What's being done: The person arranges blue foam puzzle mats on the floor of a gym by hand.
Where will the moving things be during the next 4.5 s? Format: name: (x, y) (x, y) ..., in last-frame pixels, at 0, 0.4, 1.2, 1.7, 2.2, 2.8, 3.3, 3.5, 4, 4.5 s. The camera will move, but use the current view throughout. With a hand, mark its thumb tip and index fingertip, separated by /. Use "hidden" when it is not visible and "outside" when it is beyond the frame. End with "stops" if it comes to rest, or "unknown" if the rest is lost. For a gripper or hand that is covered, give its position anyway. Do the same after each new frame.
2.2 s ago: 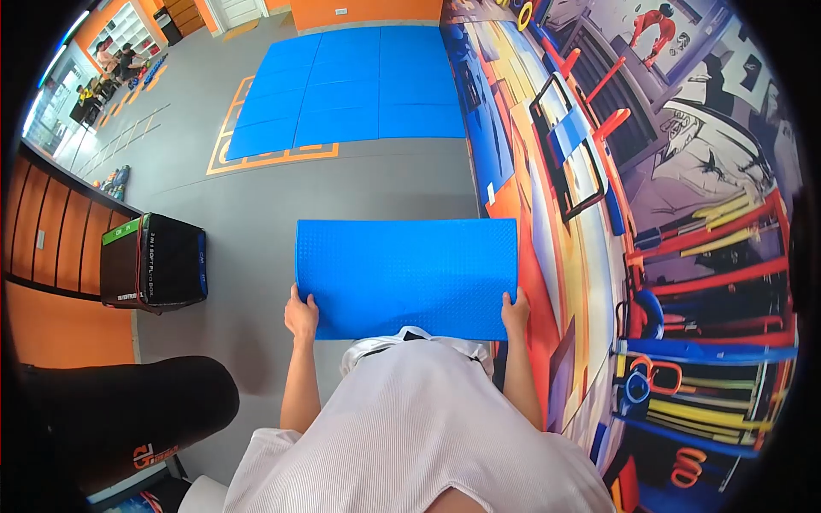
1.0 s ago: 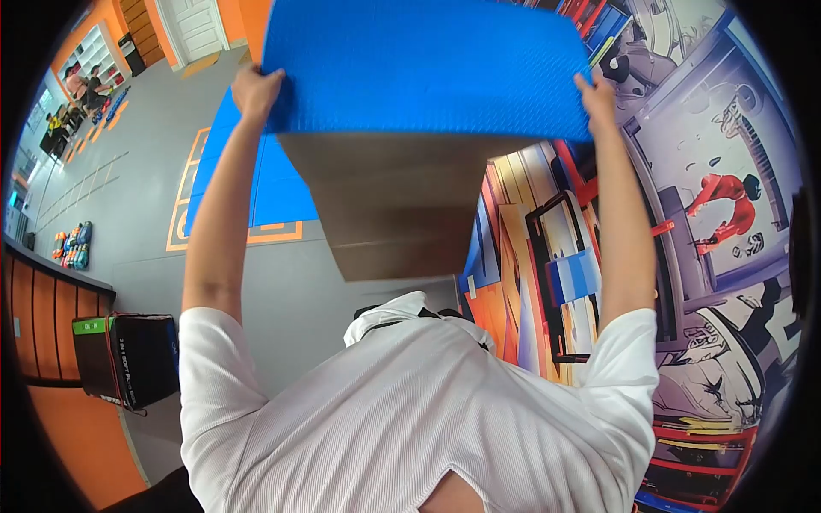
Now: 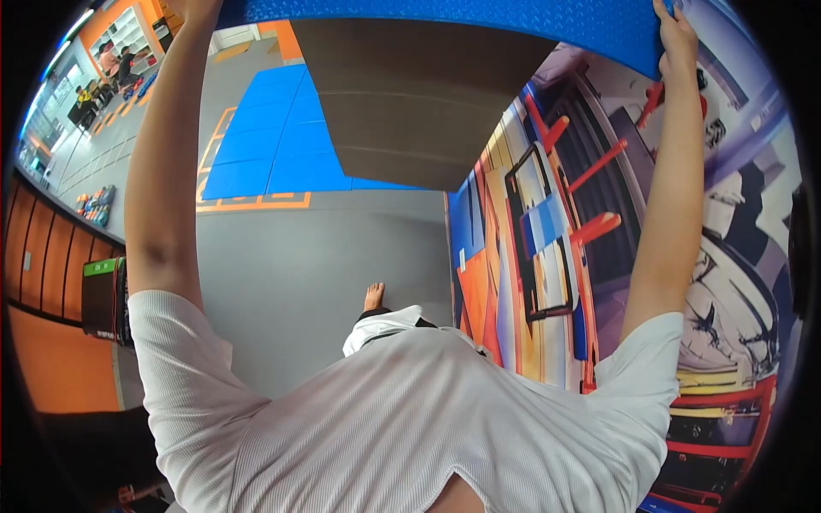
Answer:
blue folding foam mat: (417, 71) (429, 169) (371, 373) (391, 368) (390, 415) (396, 416) (405, 414) stops
left hand: outside (191, 182)/(179, 176) (270, 421)/(263, 407) (334, 457)/(325, 450) (341, 459)/(336, 454) (350, 437)/(343, 432) (367, 443)/(356, 437) (380, 448)/(373, 443) (388, 470)/(386, 467) (419, 508)/(428, 506)
right hand: (658, 0)/outside (661, 221)/(658, 206) (490, 448)/(494, 435) (463, 463)/(465, 460) (441, 468)/(442, 467) (448, 442)/(450, 441) (437, 456)/(440, 455) (432, 467)/(433, 466) (397, 503)/(396, 501) outside

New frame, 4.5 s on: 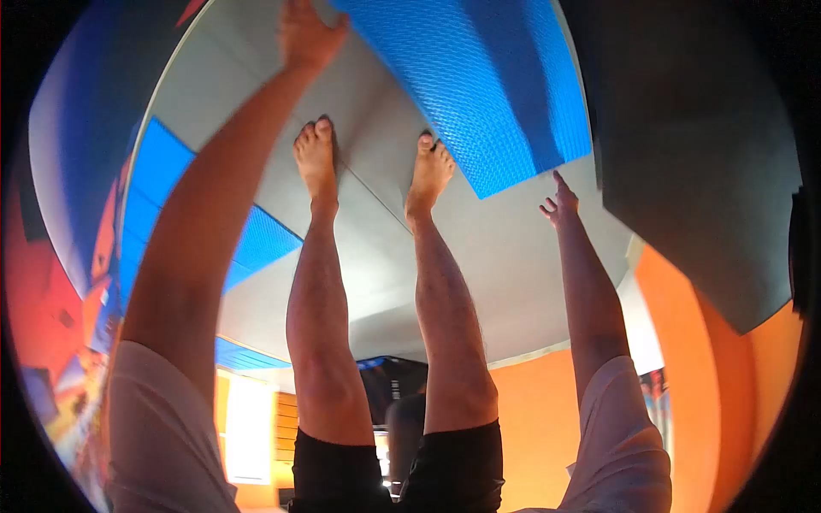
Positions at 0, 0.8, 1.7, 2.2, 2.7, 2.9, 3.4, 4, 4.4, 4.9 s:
blue folding foam mat: (481, 77) (491, 197) outside outside outside outside outside outside outside (273, 484)
left hand: (347, 14)/outside (144, 273)/(141, 256) unknown
right hand: (554, 170)/(556, 177) (625, 279)/(621, 261) unknown

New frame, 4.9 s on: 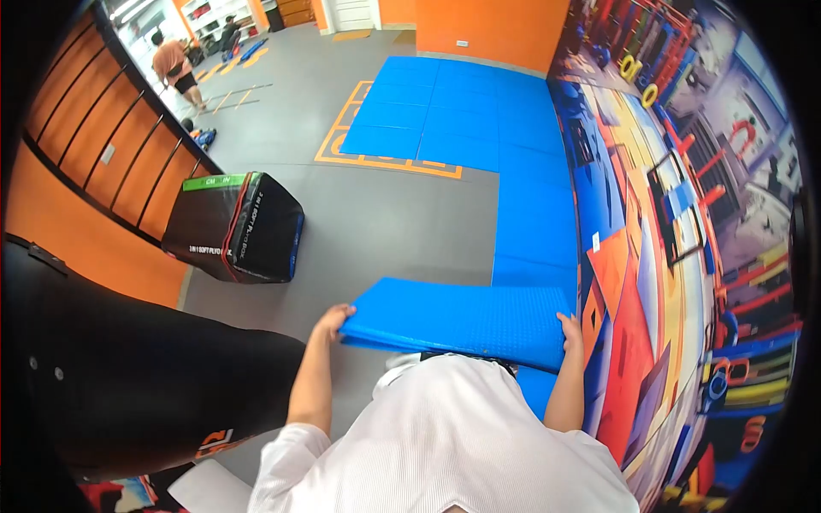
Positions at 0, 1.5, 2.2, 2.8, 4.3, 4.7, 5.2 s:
blue folding foam mat: (459, 321) (448, 102) (457, 78) (447, 54) (482, 105) (478, 165) (472, 203)
left hand: (355, 307)/(358, 310) (355, 101)/(347, 107) (428, 82)/(427, 81) (371, 55)/(385, 40) (400, 107)/(394, 102) (400, 160)/(394, 157) (404, 199)/(393, 218)
right hand: (557, 313)/(559, 309) (532, 116)/(533, 119) (493, 138)/(492, 142) (525, 86)/(546, 59) (573, 113)/(578, 107) (564, 176)/(569, 172) (544, 212)/(563, 218)

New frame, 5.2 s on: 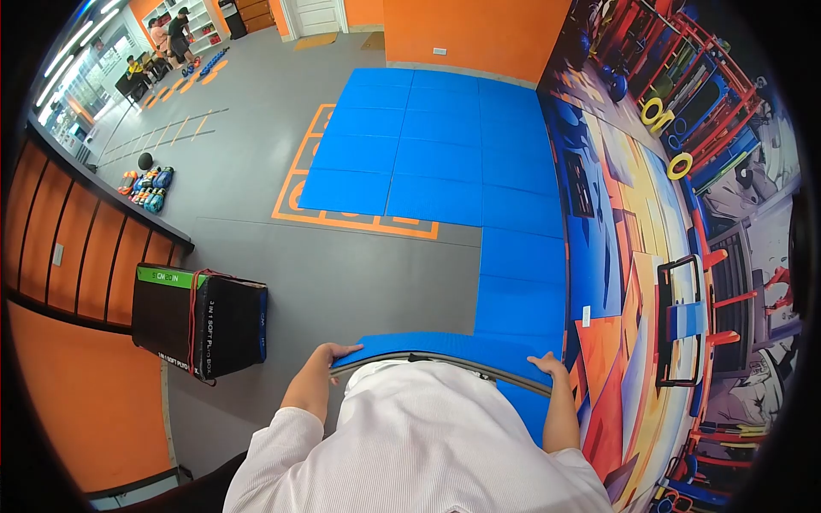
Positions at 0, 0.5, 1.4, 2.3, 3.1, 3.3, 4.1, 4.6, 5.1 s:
blue folding foam mat: (443, 353) (457, 325) (468, 148) (446, 413) outside outside outside outside outside
left hand: (362, 351)/(352, 364) (359, 323)/(340, 321) (330, 89)/(309, 89) (243, 436)/(237, 440) (311, 500)/(306, 496) outside outside outside outside
right hand: (529, 360)/(551, 356) (528, 332)/(540, 330) (632, 144)/(634, 146) (606, 457)/(606, 444) outside/(505, 507) outside outside outside outside

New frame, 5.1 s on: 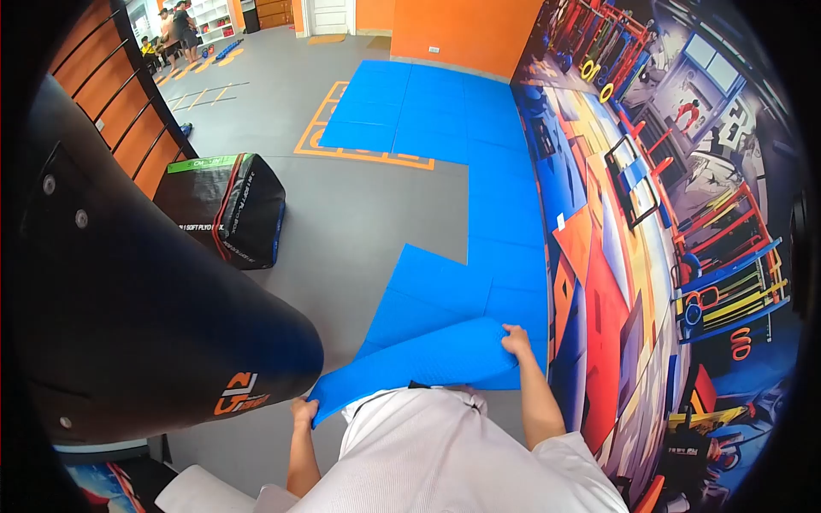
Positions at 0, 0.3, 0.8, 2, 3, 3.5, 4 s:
blue folding foam mat: (423, 327) (410, 307) (418, 272) (414, 321) (415, 298) (421, 262) (421, 262)
left hand: (314, 402)/(305, 398) (315, 374)/(306, 371) (336, 296)/(331, 287) (356, 389)/(354, 382) (369, 349)/(357, 339) (388, 381)/(372, 374) (363, 431)/(362, 433)
right hand: (507, 339)/(505, 325) (511, 325)/(510, 312) (522, 338)/(530, 323) (465, 414)/(466, 409) (462, 369)/(471, 364) (471, 450)/(470, 453) (526, 381)/(524, 381)

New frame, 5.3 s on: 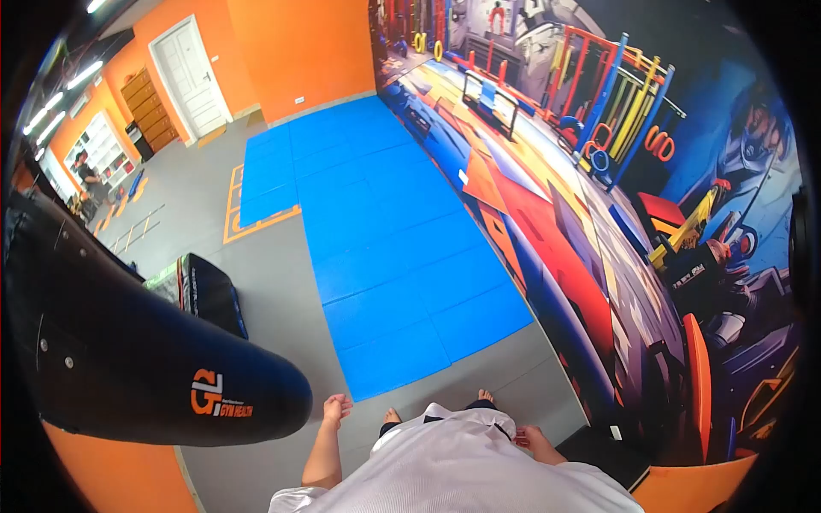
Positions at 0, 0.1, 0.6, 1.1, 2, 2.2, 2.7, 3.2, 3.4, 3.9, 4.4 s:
left hand: (343, 398)/(345, 398) (360, 405)/(362, 405) (426, 451)/(426, 449) (458, 321)/(458, 323) (512, 338)/(511, 338) (517, 363)/(521, 364) (474, 344)/(476, 345) (468, 335)/(469, 335) (461, 333)/(459, 330) (473, 277)/(459, 279) (494, 299)/(483, 298)
right hand: (519, 426)/(515, 429) (527, 417)/(524, 420) (564, 390)/(567, 388) (577, 312)/(584, 316) (566, 255)/(572, 256) (569, 257)/(570, 261) (567, 265)/(564, 268) (566, 271)/(563, 271) (569, 271)/(566, 270) (575, 282)/(572, 277) (572, 286)/(567, 283)

